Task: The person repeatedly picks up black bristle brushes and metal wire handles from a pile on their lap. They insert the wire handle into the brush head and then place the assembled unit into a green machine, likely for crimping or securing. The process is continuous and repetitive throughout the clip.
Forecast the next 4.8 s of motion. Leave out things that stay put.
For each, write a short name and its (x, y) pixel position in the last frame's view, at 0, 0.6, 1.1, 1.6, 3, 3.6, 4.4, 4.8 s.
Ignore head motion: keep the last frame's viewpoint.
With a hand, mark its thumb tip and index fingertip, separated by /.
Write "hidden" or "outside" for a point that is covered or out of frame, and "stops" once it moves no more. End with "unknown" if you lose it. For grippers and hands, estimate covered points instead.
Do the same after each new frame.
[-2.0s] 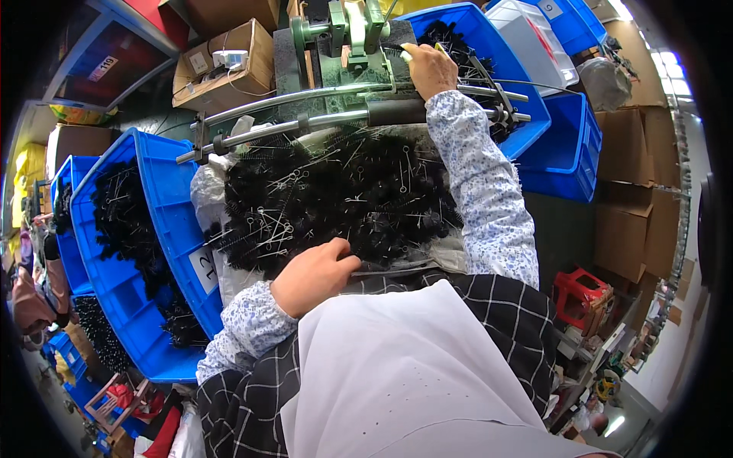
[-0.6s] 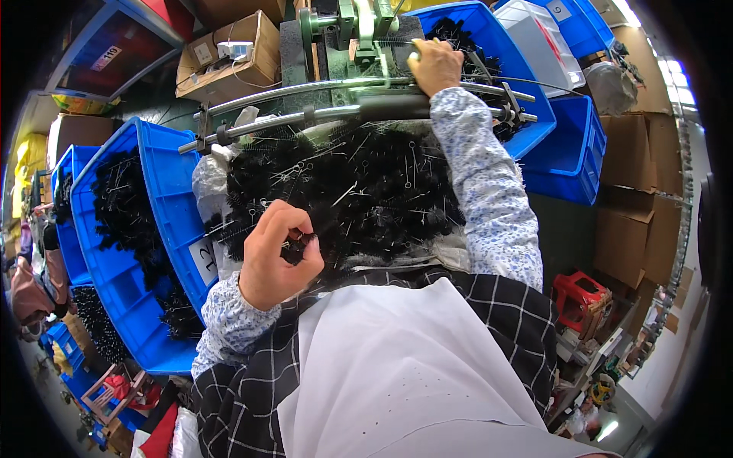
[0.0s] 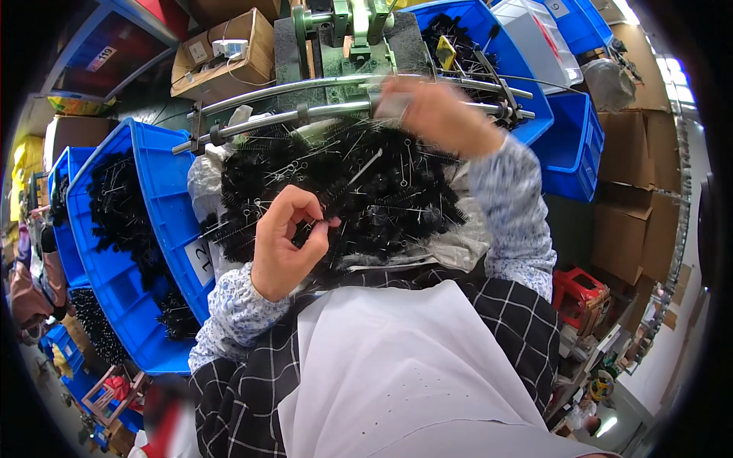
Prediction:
black bristle brush with wire handle: (341, 190) (400, 43) (397, 38) (362, 44) (403, 45) (395, 38) (394, 40) (449, 31)
black bristle brush with wire handle: hidden hidden hidden hidden hidden (321, 222) (311, 183) (316, 160)
sliding metal carriage with black grip: (401, 106) (401, 106) (399, 104) (342, 108) (402, 105) (398, 104) (386, 103) (410, 104)
left hand: (319, 226)/(317, 213) (336, 281)/(349, 262) (331, 272)/(341, 250) (323, 293)/(328, 274) (327, 252)/(334, 224) (320, 230)/(322, 218) (290, 211)/(279, 194) (288, 192)/(273, 177)
right hand: (394, 113)/(386, 90) (414, 46)/(407, 37) (410, 47)/(414, 33) (373, 50)/(380, 45) (415, 48)/(414, 46) (406, 48)/(414, 30) (406, 49)/(411, 44) (466, 35)/(462, 29)

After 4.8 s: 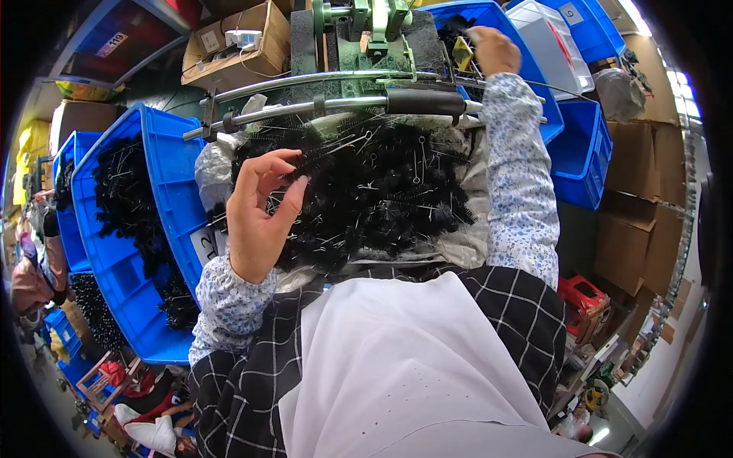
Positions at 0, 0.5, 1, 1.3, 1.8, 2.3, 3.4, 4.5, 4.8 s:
black bristle brush with wire handle: (330, 152) (361, 80) (409, 41) (407, 41) (407, 37) (408, 37) (421, 39) hidden hidden
black bristle brush with wire handle: hidden hidden hidden hidden (322, 199) (330, 203) (318, 167) (414, 42) (407, 42)
left hand: (300, 184)/(287, 168) (311, 207)/(306, 177) (318, 219)/(322, 195) (318, 213)/(325, 199) (312, 210)/(308, 194) (318, 214)/(314, 198) (288, 193)/(280, 175) (301, 192)/(291, 161) (303, 197)/(301, 163)
right hand: (478, 36)/(474, 29) (386, 89)/(375, 79) (422, 44)/(417, 35) (414, 42)/(405, 36) (426, 41)/(417, 30) (414, 44)/(410, 29) (438, 41)/(441, 36) (425, 49)/(420, 40) (421, 44)/(415, 36)

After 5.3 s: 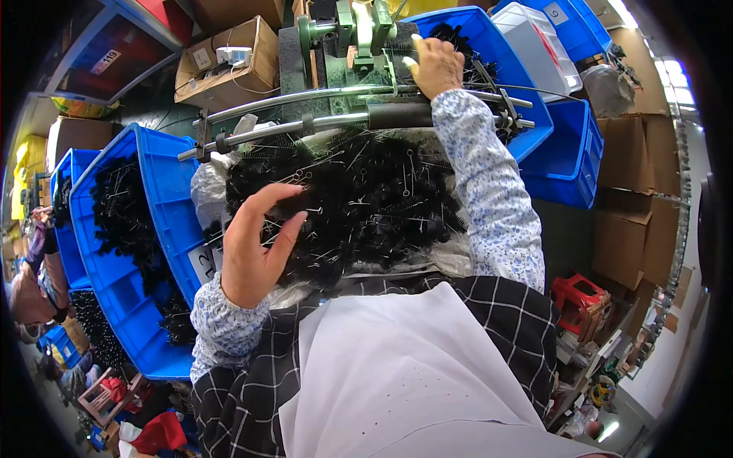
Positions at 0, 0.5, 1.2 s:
black bristle brush with wire handle: (400, 48) (363, 55) (444, 43)
black bristle brush with wire handle: (297, 206) (300, 197) (307, 189)
sliding metal carriage with black grip: (400, 116) (345, 120) (402, 121)
right hand: (411, 60)/(415, 43) (376, 60)/(382, 54) (465, 46)/(460, 40)

